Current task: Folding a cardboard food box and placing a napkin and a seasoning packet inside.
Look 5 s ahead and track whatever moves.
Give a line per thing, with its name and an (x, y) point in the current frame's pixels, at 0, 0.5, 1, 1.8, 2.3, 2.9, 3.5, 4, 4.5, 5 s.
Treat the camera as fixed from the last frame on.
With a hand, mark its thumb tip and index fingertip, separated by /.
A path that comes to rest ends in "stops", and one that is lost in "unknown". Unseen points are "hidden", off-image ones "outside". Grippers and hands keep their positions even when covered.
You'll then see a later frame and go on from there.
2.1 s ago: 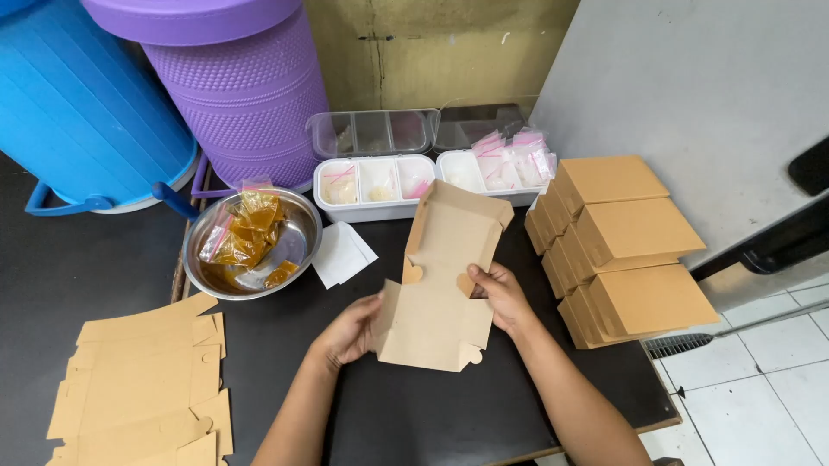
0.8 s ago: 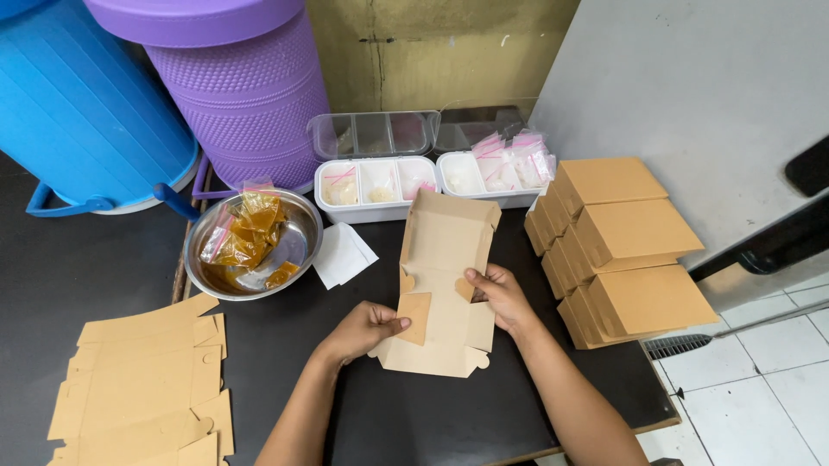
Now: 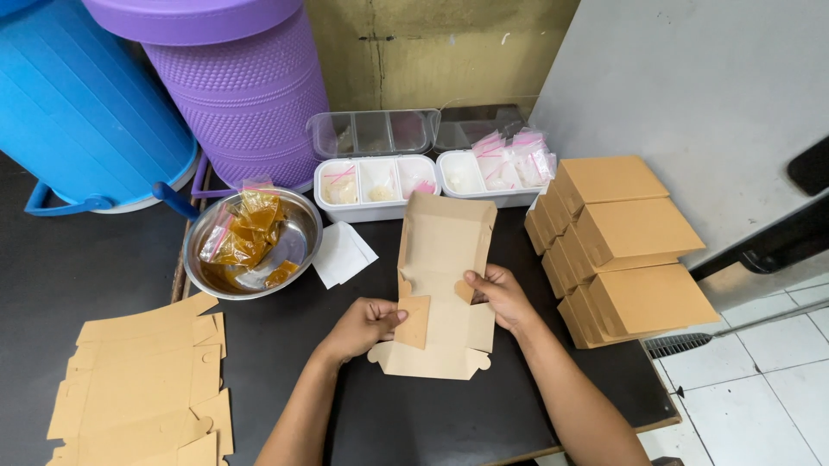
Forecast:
brown cardboard food box: (439, 286) (429, 313) (394, 298) (393, 295) (395, 300) (400, 304) (359, 273) (357, 272) (348, 269) (362, 275)
left hand: (407, 315)/(415, 312) (396, 303)/(385, 257) (367, 269)/(356, 258) (373, 268)/(364, 265) (373, 268)/(361, 269) (383, 271)/(376, 270) (344, 258)/(335, 259) (345, 256)/(334, 257) (337, 257)/(325, 257) (351, 258)/(339, 254)
right hand: (463, 272)/(462, 276) (450, 292)/(451, 293) (458, 282)/(449, 282) (439, 311)/(441, 317) (432, 330)/(439, 337) (438, 314)/(445, 328) (449, 288)/(430, 306) (440, 289)/(431, 295) (441, 292)/(434, 307) (448, 298)/(443, 305)

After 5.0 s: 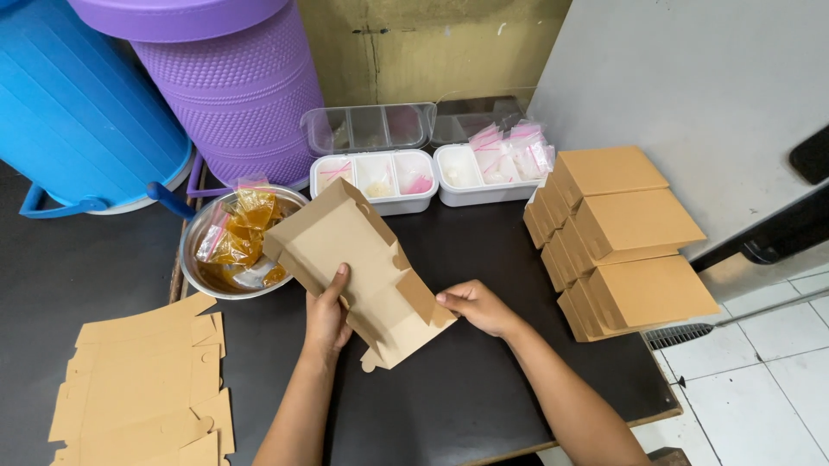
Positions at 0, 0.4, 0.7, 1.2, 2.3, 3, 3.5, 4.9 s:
brown cardboard food box: (359, 272) (407, 300) (434, 286) (453, 266) (458, 263) (431, 319) (418, 317) (437, 328)
left hand: (347, 256)/(335, 251) (395, 276)/(394, 267) (369, 280)/(403, 269) (420, 309)/(434, 312) (420, 306)/(434, 306) (341, 263)/(404, 279) (369, 276)/(368, 263) (381, 283)/(389, 269)
right hand: (447, 294)/(441, 300) (439, 293)/(430, 292) (466, 259)/(457, 251) (482, 247)/(478, 237) (488, 245)/(484, 236) (455, 293)/(451, 293) (462, 279)/(449, 281) (453, 283)/(470, 260)

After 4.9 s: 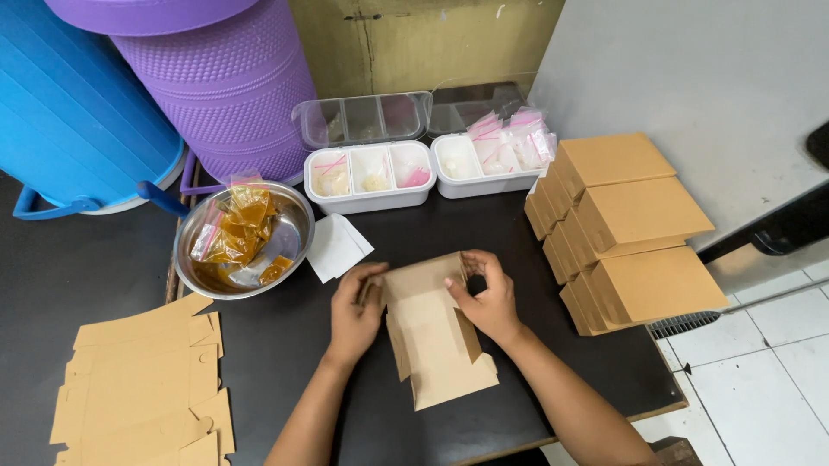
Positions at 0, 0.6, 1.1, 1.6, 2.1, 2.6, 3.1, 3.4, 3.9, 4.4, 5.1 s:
brown cardboard food box: (434, 326) (434, 327) (438, 329) (436, 336) (428, 322) (420, 318) (421, 320) (421, 319) (415, 319) (412, 318) (383, 312)
left hand: (376, 281)/(383, 266) (384, 281)/(373, 254) (375, 278)/(379, 277) (414, 318)/(402, 293) (456, 278)/(453, 255) (442, 288)/(413, 280) (446, 293)/(416, 274) (428, 292)/(399, 294) (436, 289)/(439, 284) (427, 285)/(432, 287) (437, 304)/(441, 300)
right hand: (450, 279)/(467, 255) (473, 251)/(477, 249) (475, 254)/(481, 234) (463, 269)/(458, 253) (474, 277)/(480, 265) (460, 278)/(460, 280) (453, 282)/(452, 284) (444, 287)/(445, 278) (446, 287)/(448, 281) (439, 298)/(445, 273) (452, 317)/(457, 268)

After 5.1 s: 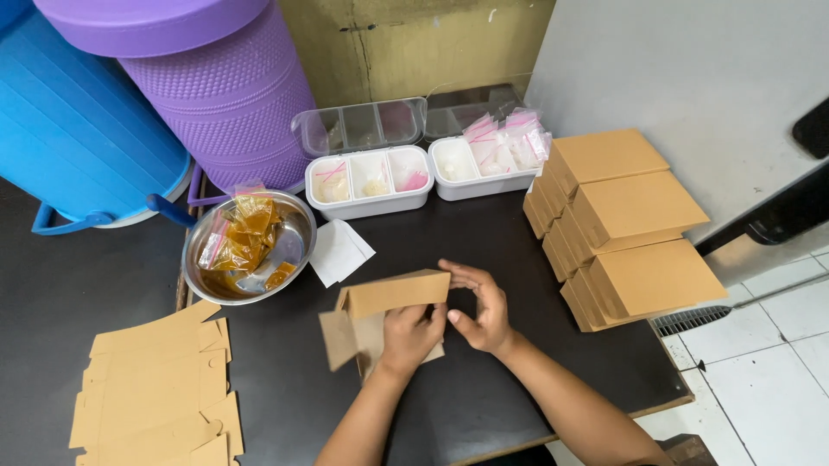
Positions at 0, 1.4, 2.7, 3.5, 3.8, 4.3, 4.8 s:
brown cardboard food box: (382, 311) (371, 305) (393, 302) (394, 308) (389, 319) (393, 287) (385, 272)
left hand: (436, 302)/(439, 299) (432, 291)/(428, 259) (447, 280)/(449, 274) (452, 278)/(440, 261) (451, 284)/(431, 264) (449, 290)/(443, 278) (441, 276)/(431, 286)
right hand: (448, 314)/(453, 266) (433, 303)/(438, 278) (443, 285)/(442, 278) (445, 287)/(444, 283) (439, 296)/(439, 290) (442, 291)/(444, 283) (445, 299)/(460, 264)

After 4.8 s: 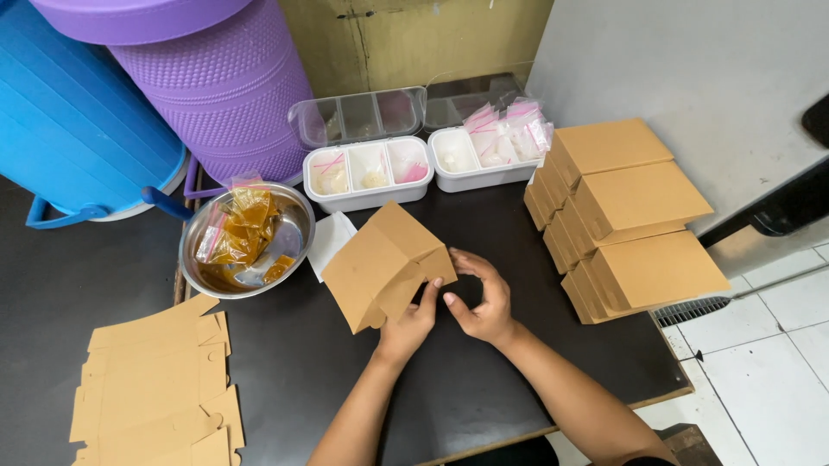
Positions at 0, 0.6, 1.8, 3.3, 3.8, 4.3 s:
brown cardboard food box: (385, 265) (397, 293) (420, 275) (425, 266) (421, 259) (399, 262)
left hand: (441, 269)/(431, 278) (428, 293)/(421, 285) (443, 271)/(450, 299) (451, 289)/(445, 273) (436, 281)/(419, 304) (426, 296)/(437, 289)
right hand: (445, 292)/(460, 256) (446, 287)/(456, 258) (447, 289)/(456, 280) (461, 275)/(469, 266) (455, 277)/(468, 253) (443, 291)/(451, 277)

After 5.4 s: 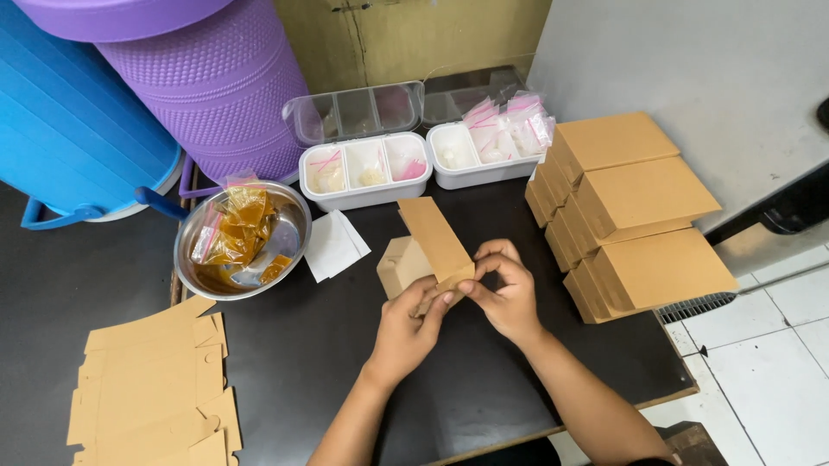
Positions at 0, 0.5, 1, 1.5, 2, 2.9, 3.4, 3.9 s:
brown cardboard food box: (426, 256) (429, 264) (430, 267) (427, 265) (423, 258) (384, 282) (392, 279) (397, 276)
left hand: (445, 296)/(448, 282) (449, 292)/(454, 287) (451, 297)/(451, 289) (453, 296)/(449, 277) (469, 309)/(470, 311) (420, 277)/(417, 271) (431, 272)/(415, 259) (446, 272)/(428, 255)
right hand: (458, 281)/(475, 279) (467, 273)/(481, 276) (472, 272)/(475, 255) (453, 279)/(460, 269) (469, 274)/(472, 230) (453, 282)/(460, 270) (445, 290)/(460, 277) (456, 277)/(474, 277)

